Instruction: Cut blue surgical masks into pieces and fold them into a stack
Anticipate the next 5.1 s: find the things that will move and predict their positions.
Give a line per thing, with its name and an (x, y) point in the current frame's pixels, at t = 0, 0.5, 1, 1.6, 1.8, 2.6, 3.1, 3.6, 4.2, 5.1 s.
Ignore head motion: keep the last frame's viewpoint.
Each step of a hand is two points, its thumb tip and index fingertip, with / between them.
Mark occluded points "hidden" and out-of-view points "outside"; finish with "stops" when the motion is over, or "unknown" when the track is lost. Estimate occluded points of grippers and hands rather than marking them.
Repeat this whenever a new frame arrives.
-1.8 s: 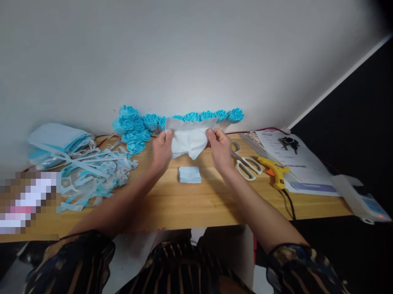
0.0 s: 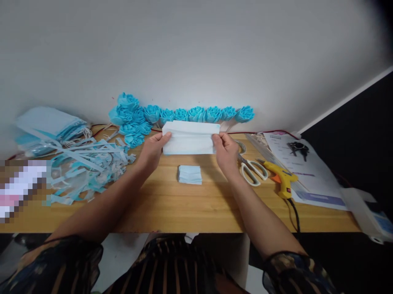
light blue pleated mask sheet: (190, 138) (186, 142) (188, 145) (192, 141) (192, 143) (186, 157) (181, 169) (180, 162) (180, 154) (193, 144)
white-handled scissors: (249, 167) (249, 167) (249, 167) (249, 167) (249, 167) (249, 167) (249, 167) (247, 166) (250, 159) (227, 140)
left hand: (173, 133)/(174, 136) (170, 130)/(171, 132) (169, 131)/(174, 136) (174, 134)/(178, 137) (174, 135)/(175, 140) (163, 123)/(168, 121) (190, 169)/(187, 163) unknown
right hand: (214, 134)/(214, 144) (211, 136)/(211, 145) (211, 136)/(219, 150) (215, 133)/(221, 148) (215, 133)/(222, 148) (209, 139)/(215, 151) (193, 150)/(203, 160) (244, 160)/(246, 159) (240, 164)/(245, 152) (215, 138)/(215, 130)

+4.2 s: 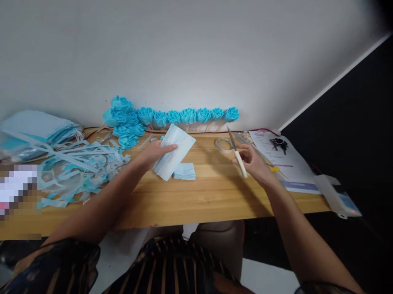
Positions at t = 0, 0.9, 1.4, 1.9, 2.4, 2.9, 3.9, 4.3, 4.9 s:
light blue pleated mask sheet: (174, 152) (186, 142) (175, 145) (175, 144) (174, 104) (176, 112) (179, 113) stops
white-handled scissors: (237, 153) (216, 136) (210, 138) (207, 137) (205, 133) (207, 133) stops
left hand: (180, 147)/(175, 148) (177, 135)/(182, 141) unknown
right hand: (229, 159)/(233, 148) (205, 136)/(206, 129) (195, 143)/(198, 133) (194, 142)/(198, 135) (197, 140)/(193, 135) (199, 139)/(194, 137) (201, 139)/(196, 137) (200, 139)/(195, 138) (204, 139)/(198, 141)

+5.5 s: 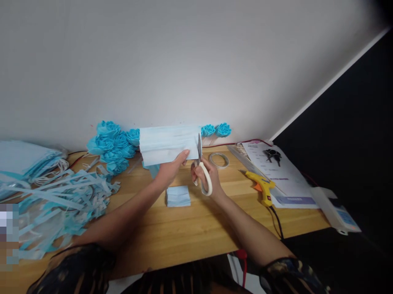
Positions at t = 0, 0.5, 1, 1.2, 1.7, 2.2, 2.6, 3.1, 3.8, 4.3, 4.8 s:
light blue pleated mask sheet: (170, 145) (170, 144) (174, 145) (175, 146) (174, 147) (173, 146) (172, 145) (174, 146) (176, 148) (174, 145) (166, 136)
right hand: (195, 166)/(194, 170) (193, 165)/(195, 173) (198, 165)/(193, 165) (198, 164)/(194, 165) (197, 163)/(197, 168) (197, 163)/(198, 170) (192, 164)/(196, 170) (198, 163)/(194, 164) (199, 161)/(196, 168) (196, 162)/(196, 168) (187, 167)/(186, 160)

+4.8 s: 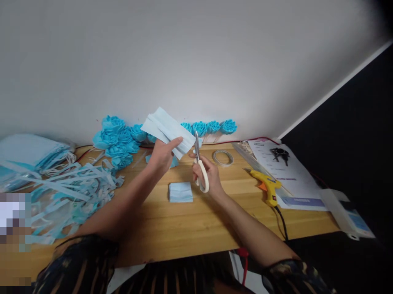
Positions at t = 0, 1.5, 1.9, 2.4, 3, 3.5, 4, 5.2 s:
light blue pleated mask sheet: (170, 131) (173, 125) (173, 125) (173, 126) (173, 127) (171, 128) (181, 135) (181, 134)
left hand: (186, 137)/(176, 125) (184, 138)/(177, 130) (184, 137)/(177, 130) (183, 137)/(176, 130) (183, 136)/(176, 129) (186, 137)/(179, 129) (193, 145)/(188, 139) (191, 144)/(186, 138)
right hand: (190, 163)/(189, 157) (188, 168)/(184, 162) (188, 167)/(184, 161) (187, 167)/(184, 161) (187, 168)/(184, 161) (186, 169)/(184, 162) (189, 166)/(193, 168) (189, 166)/(196, 171)

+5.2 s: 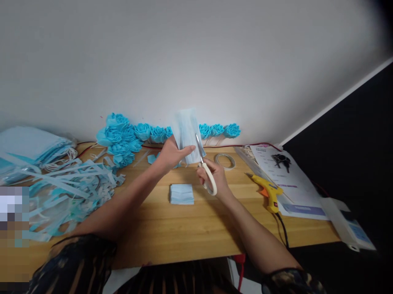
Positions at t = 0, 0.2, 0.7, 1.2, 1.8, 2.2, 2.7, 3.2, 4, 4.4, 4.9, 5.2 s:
light blue pleated mask sheet: (187, 136) (187, 136) (186, 137) (187, 141) (192, 147) (191, 147) (190, 148) (187, 148) (191, 152) (190, 153) (190, 153) (186, 154)
left hand: (196, 146)/(191, 139) (196, 143)/(190, 137) (194, 139)/(188, 138) (195, 142)/(190, 142) (200, 148)/(196, 148) (199, 148)/(196, 148) (200, 148)/(195, 147) (195, 142)/(191, 142) (199, 147)/(193, 145) (198, 146)/(193, 145) (199, 145)/(194, 145) (193, 140)/(189, 140)
right hand: (193, 168)/(199, 173) (192, 168)/(199, 173) (194, 169)/(198, 171) (195, 167)/(198, 170) (195, 165)/(199, 167) (195, 165)/(199, 169) (194, 165)/(198, 168) (191, 168)/(195, 167) (194, 166)/(197, 166) (193, 166)/(197, 167) (192, 166)/(198, 168) (191, 168)/(193, 165)

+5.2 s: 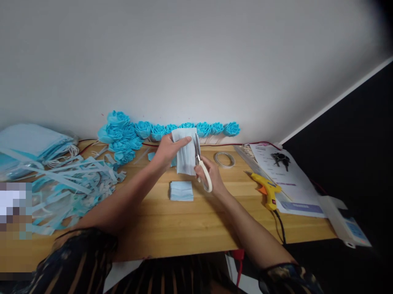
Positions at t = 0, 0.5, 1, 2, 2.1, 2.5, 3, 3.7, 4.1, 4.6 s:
light blue pleated mask sheet: (186, 151) (190, 155) (191, 156) (189, 158) (189, 158) (189, 161) (190, 161) (171, 155) (168, 151) (168, 151)
white-handled scissors: (201, 163) (204, 161) (204, 162) (203, 162) (203, 162) (204, 162) (204, 162) (219, 154) (219, 153) (234, 151)
thin strip of mask edge: hidden hidden hidden hidden hidden hidden hidden (196, 157) (195, 164) (167, 119)
left hand: (193, 138)/(188, 138) (198, 144)/(193, 144) (199, 144)/(193, 145) (198, 141)/(191, 143) (197, 141)/(190, 143) (200, 145)/(192, 147) (199, 145)/(192, 147) (188, 144)/(187, 127) (190, 175)/(191, 175) (151, 111)/(147, 116)
right hand: (190, 165)/(192, 163) (194, 163)/(197, 164) (194, 163)/(193, 159) (193, 164)/(194, 165) (193, 164)/(194, 164) (194, 163)/(194, 160) (197, 163)/(197, 166) (225, 152)/(204, 151) (227, 149)/(210, 162) (247, 141)/(227, 145)

